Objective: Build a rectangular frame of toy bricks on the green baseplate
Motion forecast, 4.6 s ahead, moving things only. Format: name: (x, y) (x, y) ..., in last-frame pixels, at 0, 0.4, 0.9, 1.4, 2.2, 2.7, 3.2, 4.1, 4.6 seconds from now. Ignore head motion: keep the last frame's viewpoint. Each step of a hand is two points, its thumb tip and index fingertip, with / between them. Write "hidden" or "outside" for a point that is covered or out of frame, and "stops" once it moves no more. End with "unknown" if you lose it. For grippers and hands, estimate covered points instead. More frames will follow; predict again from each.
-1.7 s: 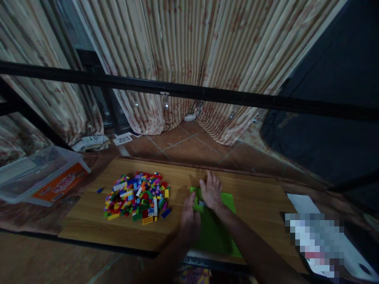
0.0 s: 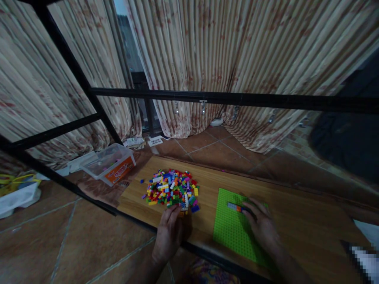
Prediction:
dark blue brick: (195, 209) (195, 209) (195, 209) (195, 209) (195, 209) (195, 209) (195, 209) (195, 208) (229, 196)
left hand: (177, 221)/(182, 208) (196, 226)/(201, 219) (198, 228)/(203, 225) (199, 228)/(203, 224) (208, 235)/(213, 237) (238, 218)/(243, 221) (239, 219)/(241, 221) (190, 173)/(190, 173) (211, 185)/(212, 185)
right hand: (245, 211)/(242, 205) (272, 239)/(274, 227) (273, 247)/(277, 234) (277, 249)/(278, 234) (276, 238)/(273, 230) (222, 166)/(224, 169) (220, 164)/(220, 168) (196, 211)/(191, 208) (232, 197)/(228, 192)

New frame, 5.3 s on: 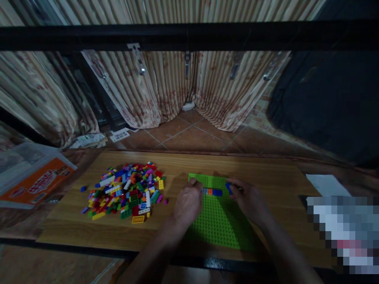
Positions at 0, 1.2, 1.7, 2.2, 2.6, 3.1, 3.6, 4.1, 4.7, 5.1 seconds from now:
dark blue brick: (229, 188) (199, 194) (197, 192) stops
left hand: (199, 193)/(203, 193) (193, 188)/(200, 193) (192, 187)/(200, 190) (192, 192)/(197, 187) (190, 190)/(196, 185) (190, 189)/(197, 185) (195, 188)/(194, 179) (195, 188)/(195, 187) (192, 184)/(194, 189) (182, 175)/(185, 182)
right hand: (230, 186)/(225, 181) (201, 200)/(199, 188) (202, 195)/(199, 194) (201, 192)/(201, 198) (201, 196)/(202, 201) (200, 196)/(201, 199) (200, 194)/(201, 200) (199, 195)/(200, 200) (202, 191)/(204, 199) (199, 187)/(207, 199)

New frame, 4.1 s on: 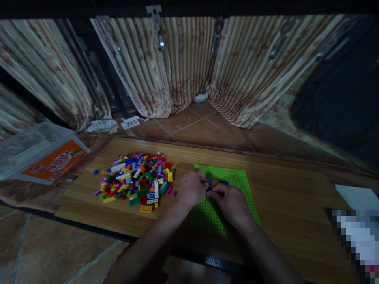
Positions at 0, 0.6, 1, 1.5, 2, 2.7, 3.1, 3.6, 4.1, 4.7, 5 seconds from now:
yellow brick: (146, 208) (146, 208) (146, 208) (146, 208) (146, 208) (144, 210) (148, 218) (158, 210) (202, 191) (207, 195) (208, 198)
left hand: (205, 184)/(205, 182) (203, 179)/(205, 184) (193, 169)/(196, 177) (175, 159)/(177, 165) (142, 150)/(144, 155) (134, 151)/(137, 158) (140, 153)/(142, 157) (151, 156)/(151, 159) (188, 183)/(190, 187) (203, 198)/(205, 201) (203, 198)/(205, 203)
right hand: (209, 192)/(210, 196) (213, 188)/(214, 196) (210, 184)/(217, 197) (206, 188)/(215, 199) (207, 184)/(214, 198) (148, 215)/(144, 210) (150, 221)/(150, 218) (158, 214)/(156, 213) (204, 192)/(201, 193) (209, 196)/(213, 208) (211, 198)/(214, 212)

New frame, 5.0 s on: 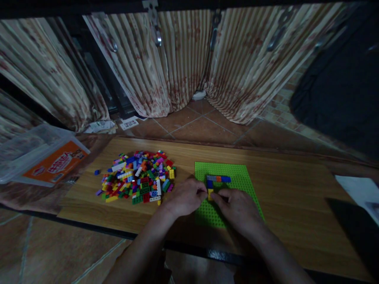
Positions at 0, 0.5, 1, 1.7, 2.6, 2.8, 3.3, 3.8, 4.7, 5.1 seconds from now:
left hand: (206, 194)/(208, 199) (207, 194)/(209, 201) (208, 197)/(209, 205) (209, 199)/(208, 205) (211, 203)/(206, 203) (211, 202)/(207, 204) (210, 190)/(204, 196) (209, 190)/(209, 192) (153, 179)/(153, 166) (155, 179)/(159, 168)
right hand: (213, 194)/(217, 207) (214, 192)/(213, 201) (215, 193)/(216, 205) (213, 193)/(214, 202) (212, 194)/(213, 201) (213, 189)/(217, 198) (234, 176)/(232, 181) (231, 178)/(227, 177) (224, 168)/(223, 171) (214, 170)/(213, 171)

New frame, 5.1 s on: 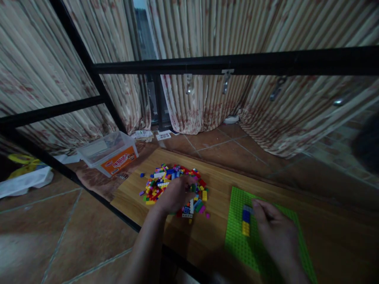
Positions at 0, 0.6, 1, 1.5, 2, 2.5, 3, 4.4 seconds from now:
dark green brick: hidden (225, 202) (231, 210) (270, 214) (257, 235) (256, 234) (254, 233) hidden
left hand: (192, 194)/(197, 185) (226, 210)/(231, 201) (235, 216)/(239, 204) (239, 218)/(240, 212) (238, 228)/(243, 218) (251, 229)/(242, 216) (251, 229)/(240, 215) outside/(268, 240)
right hand: (255, 204)/(251, 204) (231, 213)/(226, 199) (230, 215)/(225, 205) (272, 218)/(271, 215) (260, 239)/(254, 234) (257, 237)/(253, 237) (256, 237)/(251, 235) (272, 225)/(275, 242)

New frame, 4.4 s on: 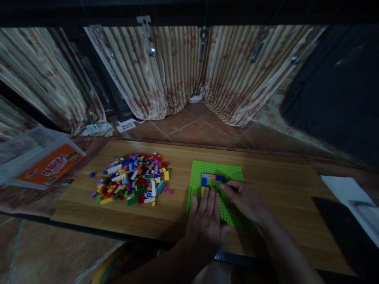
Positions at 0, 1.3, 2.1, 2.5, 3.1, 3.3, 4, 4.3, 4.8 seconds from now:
small light blue brick: (149, 195) (149, 195) (149, 195) (155, 200) (187, 174) (211, 175) (219, 196) stops
left hand: (231, 227)/(220, 197) (227, 214)/(219, 195) (122, 163)/(125, 158) (123, 164)/(127, 159) (143, 163)/(146, 162) (153, 166)/(158, 165) (168, 170)/(173, 168) stops
right hand: (221, 185)/(224, 196) (223, 175)/(230, 188) (148, 208)/(147, 196) (152, 204)/(151, 198) (186, 179)/(184, 173) (209, 179)/(208, 176) (219, 198)/(217, 199) (219, 196)/(217, 194) (220, 199)/(218, 196)

